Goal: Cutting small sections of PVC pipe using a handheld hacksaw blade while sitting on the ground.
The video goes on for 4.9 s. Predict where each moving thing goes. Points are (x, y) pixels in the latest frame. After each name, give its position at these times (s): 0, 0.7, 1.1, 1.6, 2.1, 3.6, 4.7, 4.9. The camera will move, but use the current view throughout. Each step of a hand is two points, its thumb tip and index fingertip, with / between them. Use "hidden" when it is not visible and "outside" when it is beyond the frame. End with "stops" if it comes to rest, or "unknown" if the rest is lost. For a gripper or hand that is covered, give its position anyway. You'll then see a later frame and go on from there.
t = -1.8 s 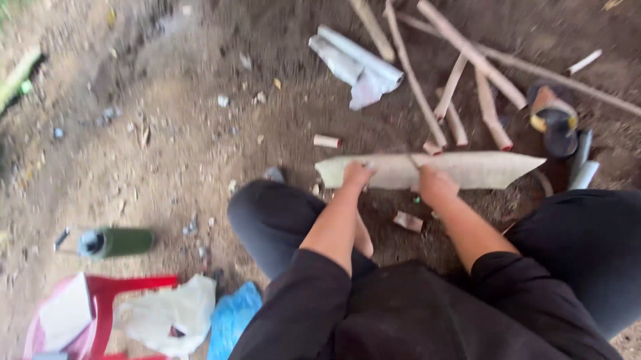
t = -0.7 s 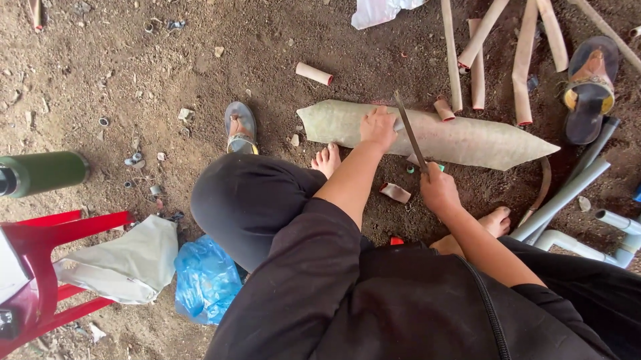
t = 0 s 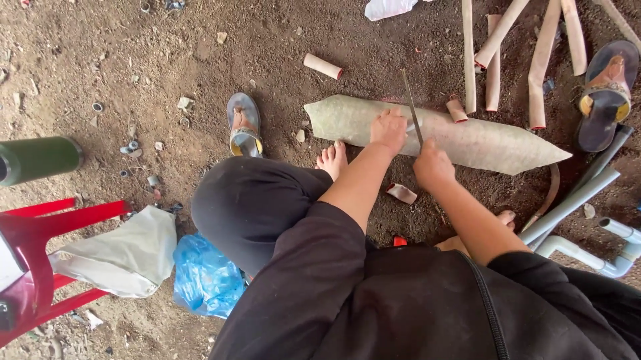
hacksaw blade: (413, 108) (424, 129) (422, 130) (415, 116) (429, 124) (436, 127) (429, 132) (427, 136)
right hand: (422, 159)/(430, 150) (436, 173)/(443, 177) (433, 176)/(443, 177) (426, 157)/(434, 153) (437, 171)/(445, 177) (440, 174)/(445, 179) (438, 177)/(443, 183) (436, 178)/(443, 184)

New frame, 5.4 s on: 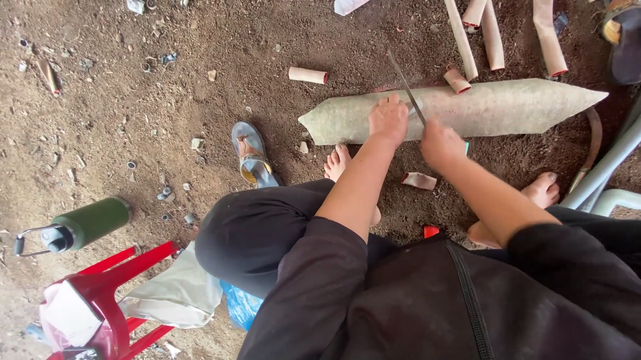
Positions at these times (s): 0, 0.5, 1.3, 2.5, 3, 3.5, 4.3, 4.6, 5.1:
hacksaw blade: (407, 88) (434, 107) (414, 103) (45, 307) (263, 116) (420, 100) (424, 121) (435, 114) (422, 118)
short grey PVC pipe piece: (412, 106) (410, 109) (409, 110) (389, 110) (401, 122) (402, 103) (408, 111) stops
left hand: (400, 116)/(400, 117) (398, 113)/(396, 114) (399, 113)/(398, 113) (386, 122)/(380, 113) (394, 125)/(391, 122) (397, 116)/(388, 109) (404, 116)/(399, 113) stops
right hand: (427, 139)/(433, 132) (449, 155)/(459, 164) (431, 147)/(438, 150) (393, 357)/(346, 283) (457, 267)/(399, 203) (440, 153)/(443, 147) (443, 163)/(450, 167) (446, 164)/(454, 166) (443, 163)/(450, 169)

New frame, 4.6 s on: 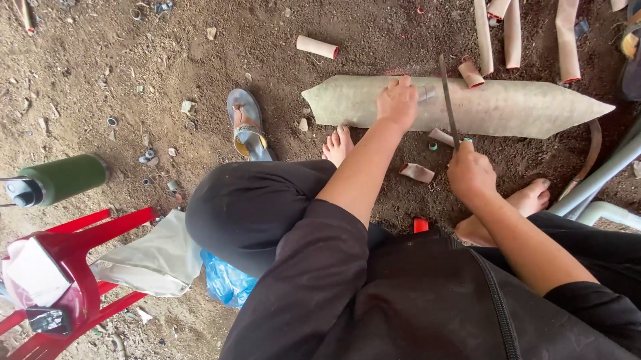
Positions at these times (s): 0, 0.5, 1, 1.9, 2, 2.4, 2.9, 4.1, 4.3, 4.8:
hacksaw blade: (449, 101) (435, 103) (421, 73) (442, 106) (440, 107) (433, 111) (432, 112) (445, 100) (436, 109) (431, 114)
left hand: (410, 98)/(412, 100) (412, 99)/(414, 99) (412, 106)/(412, 102) (419, 113)/(413, 104) (419, 113)/(412, 104) (414, 111)/(409, 100) stops
right hand: (454, 153)/(462, 157) (451, 152)/(457, 159) (436, 128)/(442, 127) (450, 160)/(456, 161) (449, 161)/(455, 161) (445, 161)/(451, 164) (442, 166)/(448, 166) (454, 150)/(460, 153) (447, 160)/(455, 163) (445, 166)/(450, 162)

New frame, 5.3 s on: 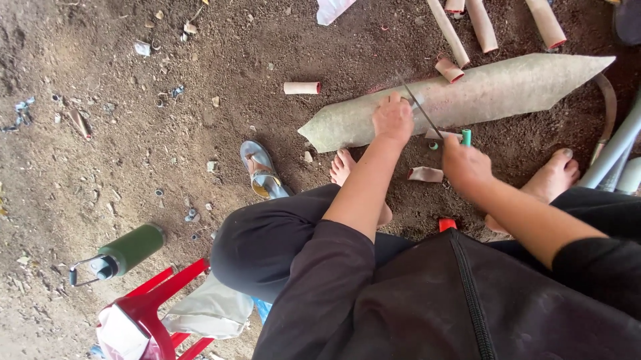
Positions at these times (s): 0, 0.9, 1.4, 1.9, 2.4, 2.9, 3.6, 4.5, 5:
hacksaw blade: (421, 107) (426, 112) (420, 104) (413, 90) (427, 100) (422, 110) (402, 84) (420, 109) (405, 89)
right hand: (448, 152)/(451, 149) (449, 154)/(458, 156) (445, 152)/(448, 151) (439, 138)/(441, 137) (449, 143)/(457, 147) (449, 162)/(455, 160) (428, 128)/(434, 129) (447, 153)/(455, 154) (434, 136)/(438, 132)

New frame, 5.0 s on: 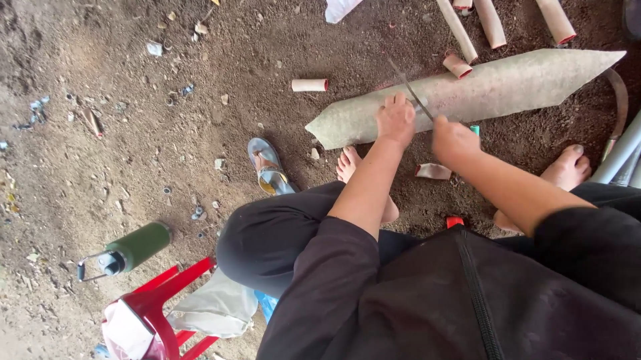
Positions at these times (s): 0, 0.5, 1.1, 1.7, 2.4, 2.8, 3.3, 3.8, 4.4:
hacksaw blade: (411, 89) (428, 92) (422, 105) (404, 76) (429, 107) (423, 110) (425, 112) (428, 114) (401, 71)
left hand: (408, 113)/(404, 111) (411, 106)/(401, 95) (408, 110)/(400, 104) (407, 110)/(401, 111) (410, 112)/(399, 107) stops
right hand: (440, 136)/(444, 131) (448, 136)/(459, 139) (448, 148)/(455, 148) (437, 131)/(439, 123) (451, 146)/(460, 147) (451, 154)/(456, 155) (456, 160)/(455, 157) (459, 160)/(458, 157) (435, 119)/(436, 116)

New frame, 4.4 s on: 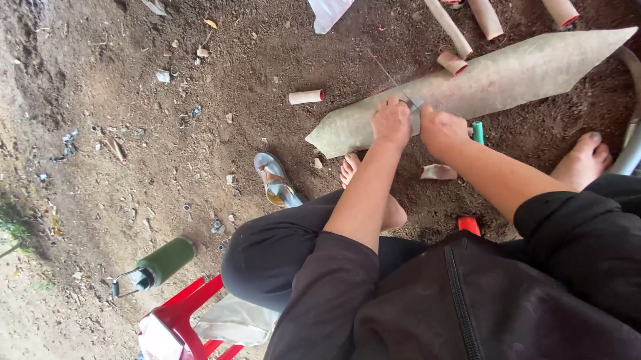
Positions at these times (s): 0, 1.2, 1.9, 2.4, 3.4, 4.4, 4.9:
hacksaw blade: (394, 81) (414, 101) (396, 86) (389, 80) (411, 108) (390, 82) (420, 53)
short grey PVC pipe piece: (412, 105) (408, 106) (407, 103) (405, 103) (404, 104) (409, 100) (383, 104)
left hand: (407, 118)/(399, 114) (407, 113)/(401, 108) (405, 112)/(399, 111) (403, 112)/(397, 110) (405, 113)/(398, 109) (405, 107)/(405, 111) (384, 118)/(375, 117)
right hand: (431, 127)/(433, 124) (451, 151)/(436, 117) (438, 133)/(421, 102) (430, 127)/(416, 95) (447, 154)/(432, 124) (433, 137)/(415, 104) (434, 102)/(440, 99)

